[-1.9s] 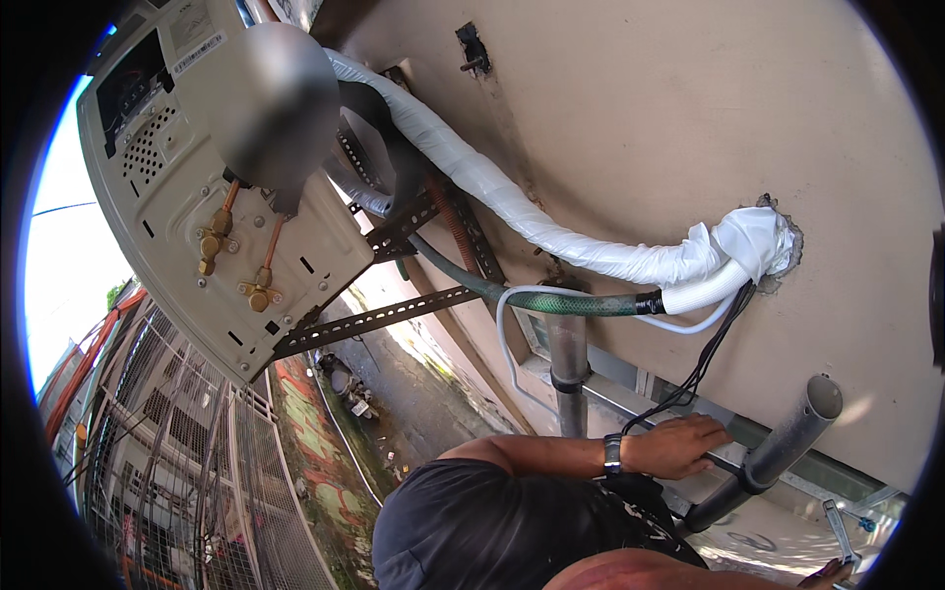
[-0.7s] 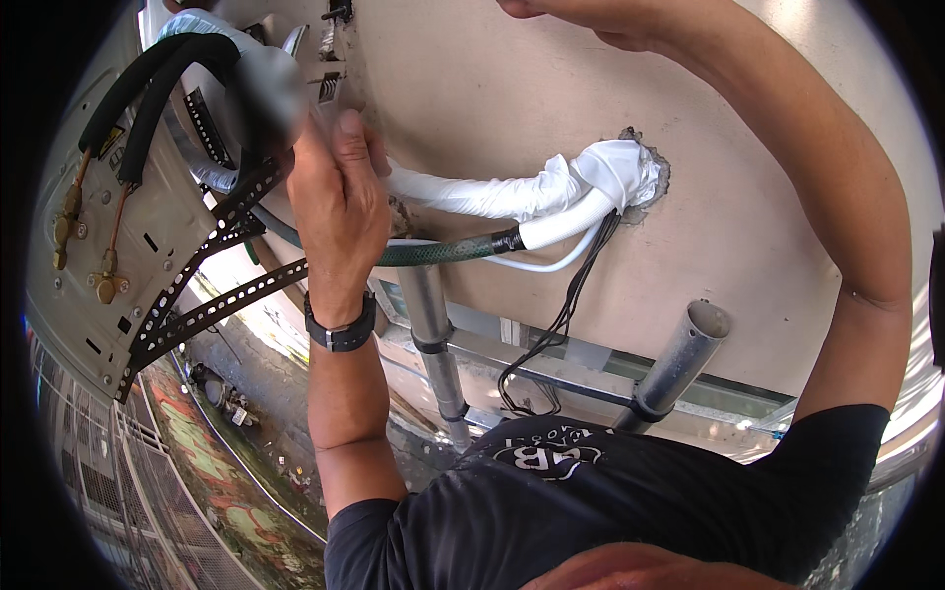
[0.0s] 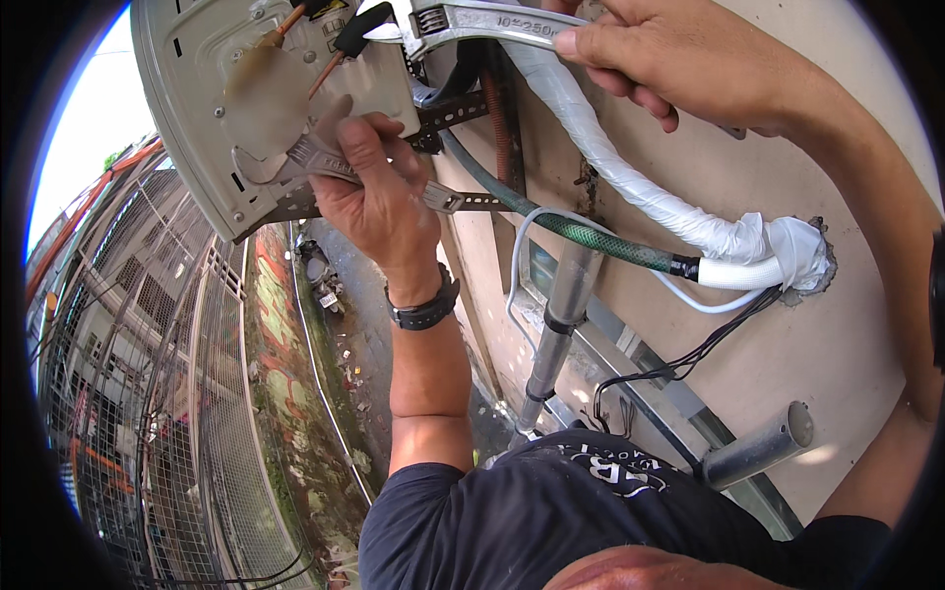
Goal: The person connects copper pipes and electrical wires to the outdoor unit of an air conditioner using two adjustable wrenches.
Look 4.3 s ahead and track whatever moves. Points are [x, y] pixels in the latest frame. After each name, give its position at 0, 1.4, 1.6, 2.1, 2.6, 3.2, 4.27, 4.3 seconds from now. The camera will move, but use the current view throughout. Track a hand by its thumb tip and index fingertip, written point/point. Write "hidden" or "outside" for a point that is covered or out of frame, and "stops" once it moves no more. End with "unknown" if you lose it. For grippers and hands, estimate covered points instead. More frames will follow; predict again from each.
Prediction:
smaller silver adjustable wrench: [354, 173] [366, 260] [343, 195] [323, 196] [297, 188] [280, 208] [245, 258] [246, 263]
larger silver adjustable wrench: [554, 32] [527, 41] [483, 104] [458, 144] [440, 140] [446, 131] [472, 124] [472, 124]
left hand: [357, 122]/[347, 100] [403, 195]/[383, 159] [359, 130]/[327, 120] [318, 151]/[309, 144] [297, 155]/[284, 149] [304, 159]/[298, 194] [289, 156]/[273, 218] [288, 149]/[275, 215]
right hand: [576, 36]/[577, 41] [541, 53]/[536, 53] [471, 108]/[469, 101] [394, 133]/[409, 106] [364, 124]/[377, 87] [359, 130]/[354, 87] [377, 122]/[381, 108] [375, 123]/[380, 110]

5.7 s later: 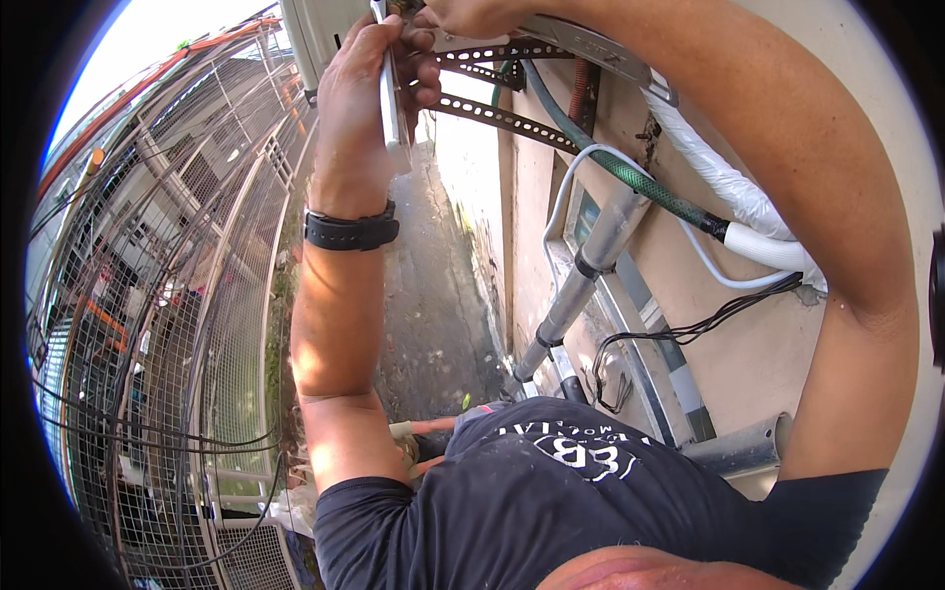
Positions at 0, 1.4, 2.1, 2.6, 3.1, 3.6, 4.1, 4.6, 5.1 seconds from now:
smaller silver adjustable wrench: [390, 81] [408, 89] [389, 95] [387, 93] [389, 91] [388, 97] [448, 78] [451, 74] [415, 80]
larger silver adjustable wrench: [543, 29] [507, 78] [509, 82] [500, 84] [515, 66] [511, 65] [532, 46] [527, 28] [480, 25]
left hand: [386, 22]/[404, 23] [384, 28]/[404, 24] [373, 31]/[400, 31] [369, 36]/[386, 51] [389, 75]/[395, 28] [396, 52]/[392, 34] [490, 37]/[439, 40] [482, 27]/[448, 35] [491, 76]/[442, 79]
right hand: [449, 31]/[456, 29] [447, 48]/[449, 17] [450, 44]/[455, 13] [461, 56]/[454, 26] [450, 43]/[430, 36] [427, 48]/[438, 23] [429, 7]/[443, 25] [520, 56]/[481, 10] [541, 66]/[518, 80]

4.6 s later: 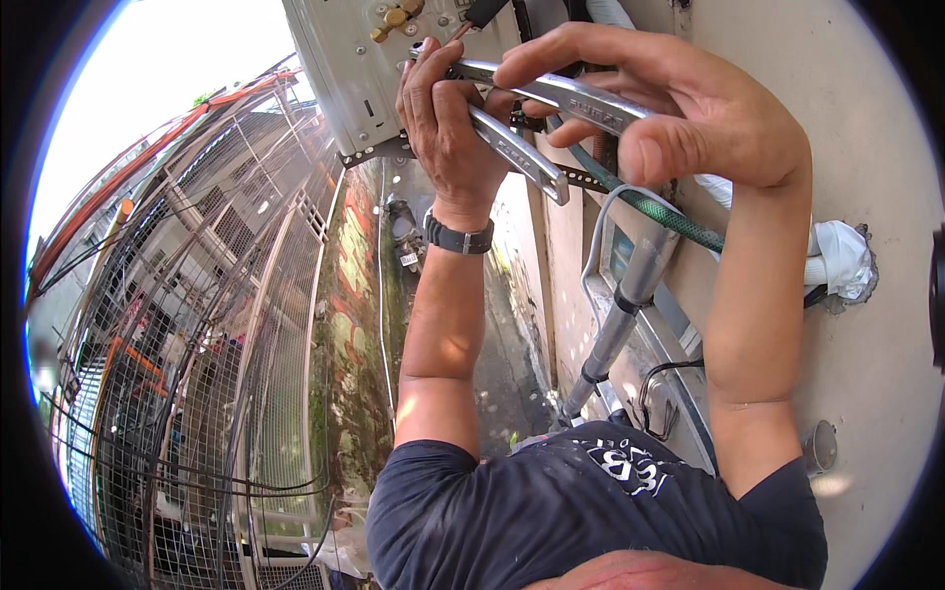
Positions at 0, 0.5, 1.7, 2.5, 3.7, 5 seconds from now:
smaller silver adjustable wrench: [490, 128] [460, 141] [463, 150] [492, 140] [477, 140] [463, 143]
larger silver adjustable wrench: [569, 96] [522, 93] [526, 40] [545, 108] [511, 128] [514, 121]
left hand: [514, 79]/[483, 89] [532, 134]/[485, 138] [504, 121]/[481, 144] [546, 119]/[497, 131] [559, 172]/[502, 139] [484, 147]/[493, 156]
right hand: [570, 134]/[519, 73] [586, 137]/[563, 145] [756, 19]/[684, 69] [617, 174]/[595, 151] [589, 192]/[542, 184] [590, 176]/[563, 193]

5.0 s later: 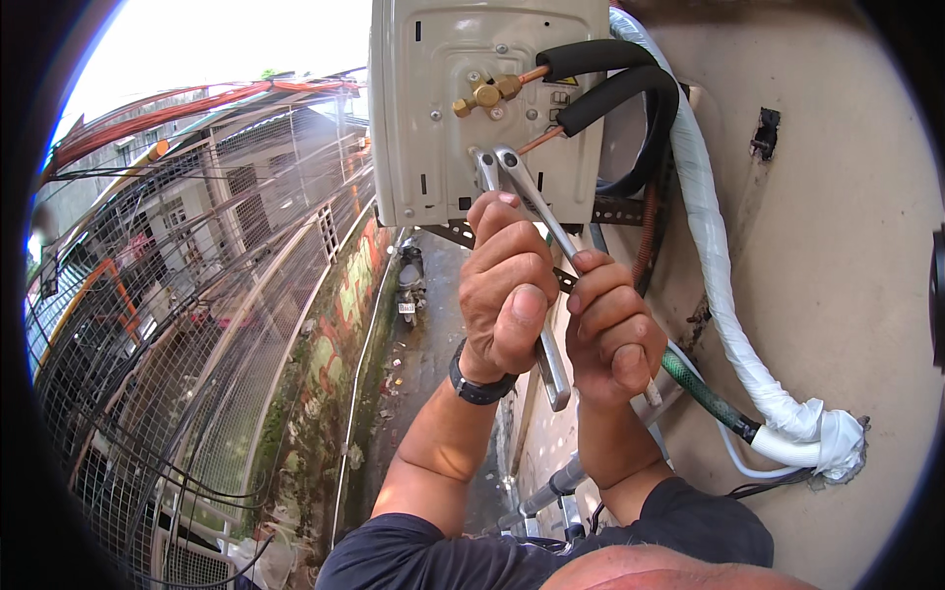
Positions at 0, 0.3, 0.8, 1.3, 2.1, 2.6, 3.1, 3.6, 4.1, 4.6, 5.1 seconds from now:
smaller silver adjustable wrench: [520, 277] [518, 278] [514, 279] [519, 278] [522, 276] [526, 274] [514, 281] [506, 272] [502, 274] [507, 274] [493, 271]
larger silver adjustable wrench: [576, 263] [582, 263] [593, 263] [593, 259] [595, 236] [604, 222] [635, 254] [561, 270] [546, 260] stops
left hand: [544, 299]/[543, 294] [546, 297]/[544, 294] [527, 296]/[536, 298] [537, 299]/[541, 299] [548, 300]/[546, 300] [557, 302]/[552, 298] [530, 303]/[529, 303] [523, 312]/[527, 311] [515, 312]/[524, 314] [527, 317]/[523, 313] [502, 318]/[506, 323]
right hand: [636, 351]/[599, 349] [627, 333]/[616, 337] [650, 341]/[625, 336] [655, 338]/[638, 334] [637, 257]/[648, 285] [627, 205]/[645, 255] [720, 339]/[679, 326] [599, 367]/[571, 351] [577, 349]/[551, 311] [599, 346]/[566, 347] [595, 354]/[562, 354]

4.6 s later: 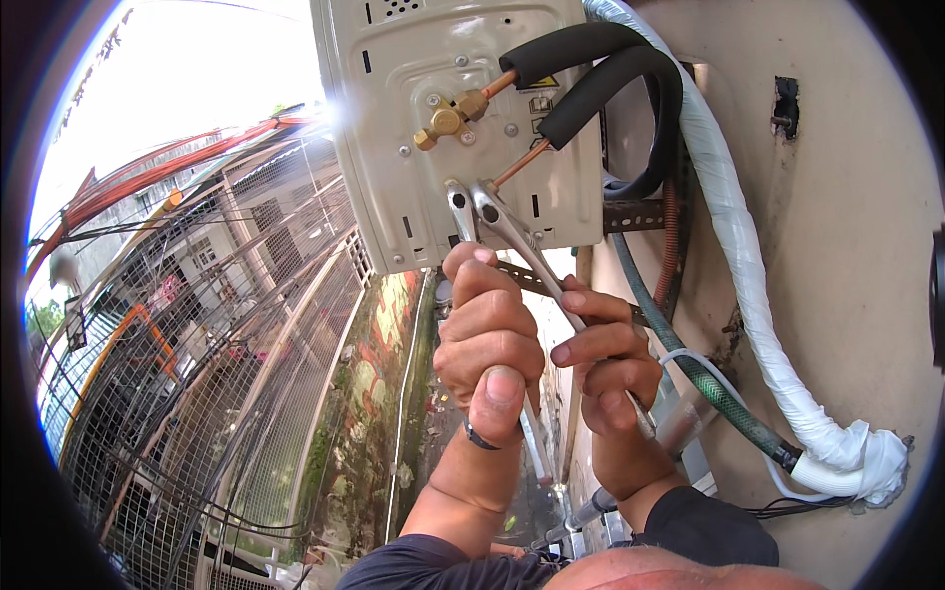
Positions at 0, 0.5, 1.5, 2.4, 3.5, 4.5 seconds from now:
smaller silver adjustable wrench: [499, 324] [483, 322] [476, 330] [481, 324] [481, 326] [489, 326]
larger silver adjustable wrench: [563, 301] [555, 298] [567, 292] [577, 286] [572, 292] [583, 297]
left hand: [519, 379]/[526, 362] [493, 380]/[507, 375] [459, 381]/[514, 360] [484, 382]/[518, 370] [485, 383]/[519, 367] [496, 377]/[522, 360]
right hand: [618, 386]/[584, 385] [610, 400]/[579, 394] [632, 396]/[603, 379] [635, 404]/[615, 387] [709, 471]/[646, 443] [720, 472]/[674, 452]

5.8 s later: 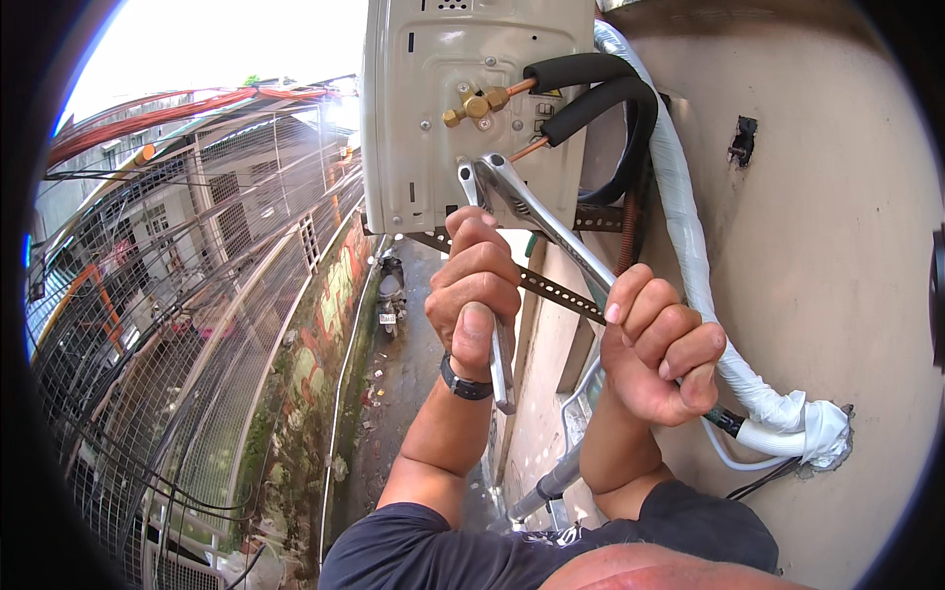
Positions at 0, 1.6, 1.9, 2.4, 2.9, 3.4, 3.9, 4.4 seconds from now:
smaller silver adjustable wrench: [486, 283] [489, 282] [424, 277] [405, 191] [419, 161] [412, 228] [370, 177] [374, 130]
larger silver adjustable wrench: [585, 261] [594, 214] [596, 211] [589, 220] [587, 225] [591, 225] [603, 232] [605, 240]
left hand: [488, 315]/[505, 309] [495, 217]/[481, 207] [453, 227]/[448, 228] [472, 131]/[437, 129] [483, 112]/[450, 110] [459, 158]/[440, 179] [466, 128]/[418, 135] [462, 120]/[420, 133]
right hand: [685, 367]/[667, 371] [638, 312]/[628, 278] [630, 299]/[638, 265] [621, 301]/[637, 269] stops

